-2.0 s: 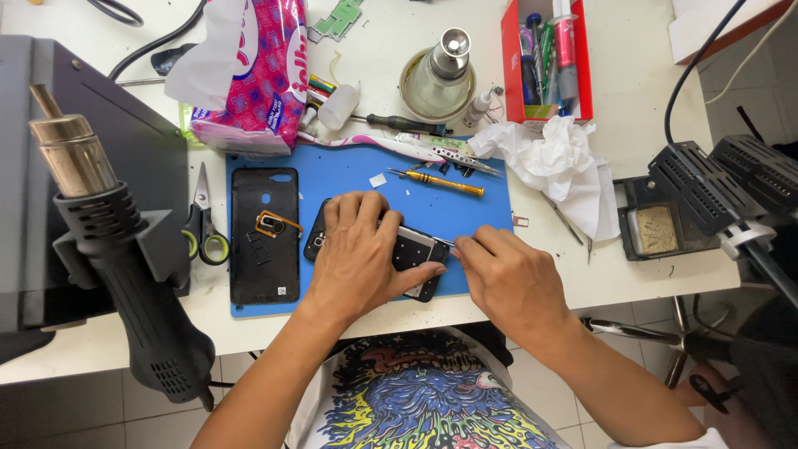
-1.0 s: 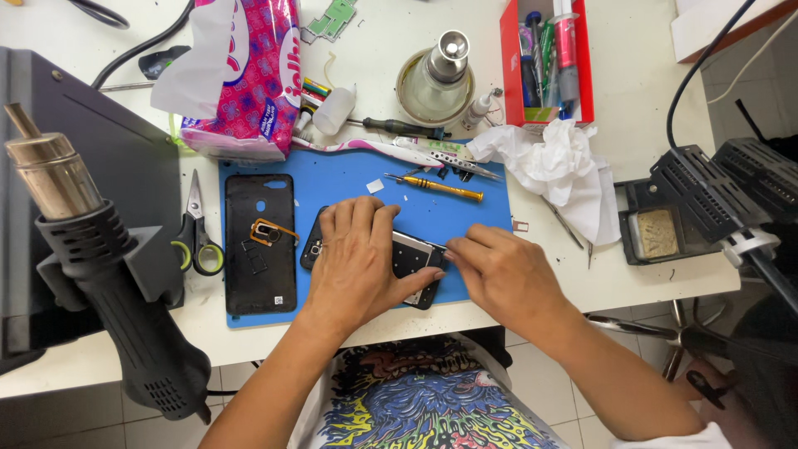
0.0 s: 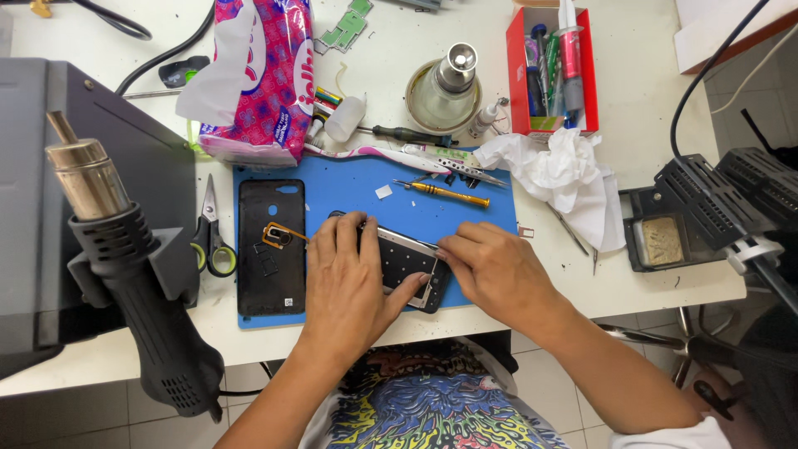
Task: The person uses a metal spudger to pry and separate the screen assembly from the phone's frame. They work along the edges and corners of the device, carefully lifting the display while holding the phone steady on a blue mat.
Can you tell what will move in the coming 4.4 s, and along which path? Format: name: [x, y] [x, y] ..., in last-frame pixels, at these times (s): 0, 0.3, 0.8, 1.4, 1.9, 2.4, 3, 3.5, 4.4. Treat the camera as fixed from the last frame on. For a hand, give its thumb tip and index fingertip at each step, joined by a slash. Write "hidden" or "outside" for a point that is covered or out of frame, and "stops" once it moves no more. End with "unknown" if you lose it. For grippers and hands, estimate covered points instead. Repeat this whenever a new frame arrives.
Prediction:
black metal tweezers (prying tool): [439, 249] [453, 257] [453, 253] [456, 256] [452, 254] [457, 256] [448, 252] [452, 255] [444, 252]
right hand: [447, 251]/[443, 253] [457, 256]/[451, 258] [461, 257]/[455, 255] [462, 258]/[457, 256] [459, 256]/[454, 257] [462, 257]/[457, 257] [457, 256]/[454, 256] [459, 256]/[454, 256] [450, 253]/[446, 255]

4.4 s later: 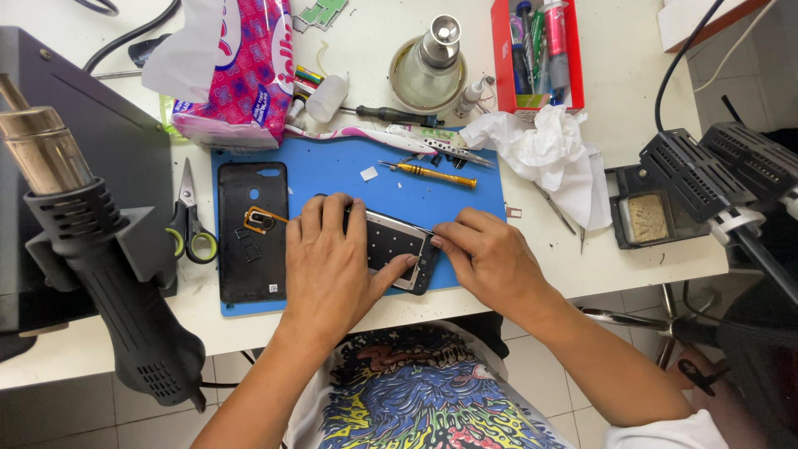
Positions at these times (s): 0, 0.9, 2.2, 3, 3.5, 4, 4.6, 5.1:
black metal tweezers (prying tool): [433, 233] [434, 232] [442, 226] [437, 221] [443, 215] [442, 217] [440, 210] [430, 218]
left hand: [407, 260]/[358, 209] [429, 307]/[390, 217] [424, 308]/[390, 222] stops
right hand: [438, 234]/[435, 236] [441, 227]/[431, 230] [425, 240]/[414, 236] [425, 232]/[420, 237] [416, 235]/[413, 238] [421, 237]/[414, 240] [414, 218]/[421, 236] [402, 223]/[418, 237]

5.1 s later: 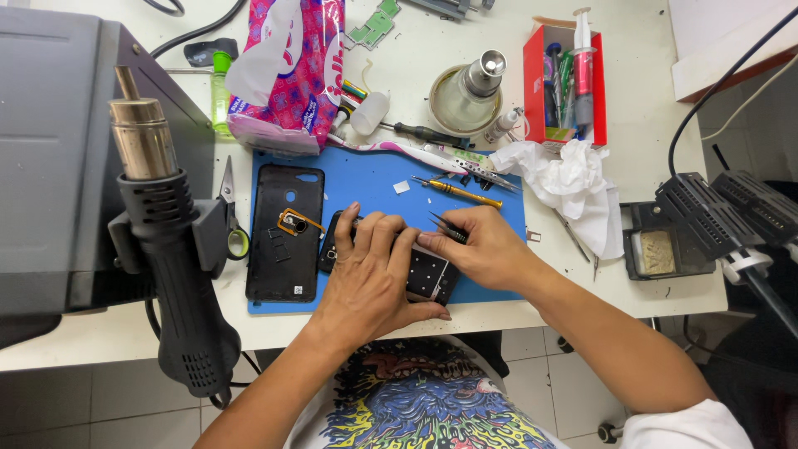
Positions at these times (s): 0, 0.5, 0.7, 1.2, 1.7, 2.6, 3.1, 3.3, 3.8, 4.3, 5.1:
black opened smartphone: [391, 257] [391, 256] [389, 257] [390, 257] [391, 257] [427, 253] stops
black metal tweezers (prying tool): [454, 232] [466, 231] [453, 227] [467, 227] [442, 226] [480, 225] [467, 219] [484, 218] [455, 214] [476, 220] [489, 221]
left hand: [443, 317]/[416, 233] [443, 314]/[415, 233] [444, 312]/[415, 231] [443, 313]/[415, 212] [444, 313]/[412, 207] [443, 262]/[378, 183] [445, 265]/[387, 187] [445, 264]/[387, 190] [444, 266]/[390, 195] stops
right hand: [426, 235]/[440, 250] [443, 245]/[437, 250] [430, 236]/[436, 247] [440, 229]/[437, 239] [417, 229]/[432, 246] [457, 239]/[451, 242] [442, 223]/[452, 241] [451, 226]/[452, 238] [426, 214]/[442, 231] [451, 237]/[445, 242] [454, 223]/[456, 231]

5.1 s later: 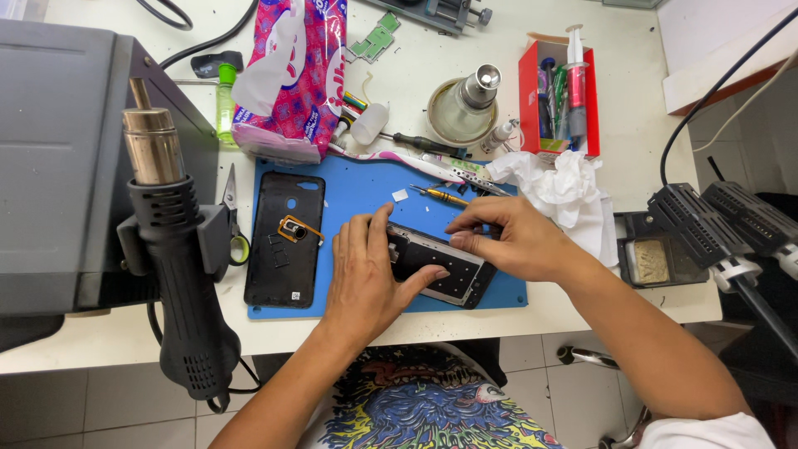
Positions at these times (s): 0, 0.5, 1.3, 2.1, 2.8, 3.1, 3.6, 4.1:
black metal tweezers (prying tool): [486, 229] [449, 227] [451, 225] [459, 225] [469, 224] [457, 226] [477, 225] [451, 218]
right hand: [453, 231]/[454, 239] [421, 231]/[443, 248] [422, 229]/[442, 247] [427, 235]/[436, 251] [440, 241]/[442, 253] [432, 240]/[438, 249] [441, 244]/[442, 254] [424, 230]/[440, 243]

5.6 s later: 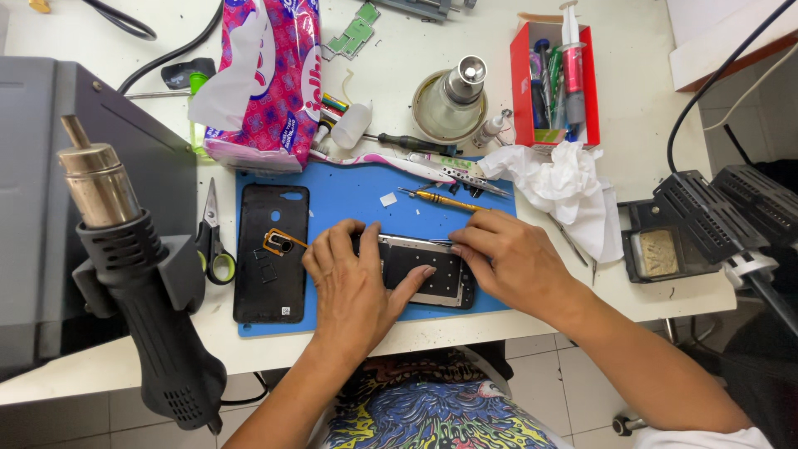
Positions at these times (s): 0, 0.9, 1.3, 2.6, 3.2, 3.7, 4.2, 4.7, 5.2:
black opened smartphone: [405, 268] [407, 268] [406, 268] [409, 276] [418, 254] [425, 253] [413, 273] [406, 280] [407, 279]
black metal tweezers (prying tool): [449, 244] [435, 243] [431, 229] [475, 222] [473, 249] [466, 259] [455, 261] [431, 251] [426, 249]
left hand: [426, 272]/[375, 230] [427, 273]/[372, 222] [426, 272]/[372, 221] [426, 279]/[381, 238] [427, 239]/[360, 179] [417, 219]/[388, 201] [397, 239]/[377, 199] [400, 260]/[376, 217] [401, 261]/[375, 218]
right hand: [457, 245]/[454, 244] [448, 242]/[446, 249] [436, 232]/[426, 232] [459, 213]/[464, 227] [438, 253]/[432, 258] [438, 253]/[433, 260] [433, 261]/[420, 263] [434, 257]/[422, 242] [432, 250]/[427, 250]

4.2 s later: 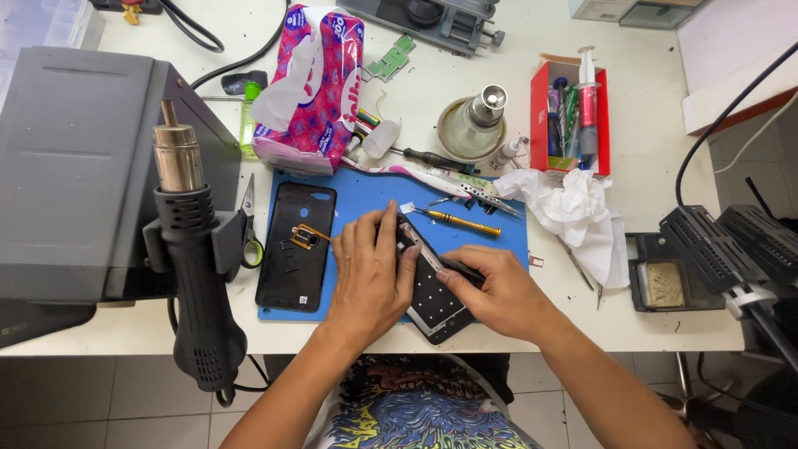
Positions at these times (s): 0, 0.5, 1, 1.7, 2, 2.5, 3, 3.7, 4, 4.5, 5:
black opened smartphone: [424, 277] [416, 285] stops
black metal tweezers (prying tool): [464, 269] [442, 259] [438, 257] [436, 254] [435, 253] [434, 260] [425, 254] [431, 264] [421, 253] [425, 255] [429, 261]
left hand: [412, 243]/[397, 205] [413, 265]/[394, 223] [413, 266]/[393, 224] [414, 266]/[393, 225] [414, 265]/[393, 224] [415, 266]/[393, 224] [414, 265]/[393, 224] [413, 265]/[391, 227] [410, 266]/[392, 229] [403, 263]/[392, 226] [404, 264]/[392, 228]
right hand: [443, 267]/[431, 269] [445, 265]/[435, 251] [443, 258]/[439, 258] [442, 257]/[440, 258] [440, 254]/[439, 254] [440, 264]/[438, 266] [431, 259]/[432, 261] [435, 270]/[443, 281] [429, 260]/[436, 272] [430, 261]/[437, 273] [433, 265]/[439, 279]

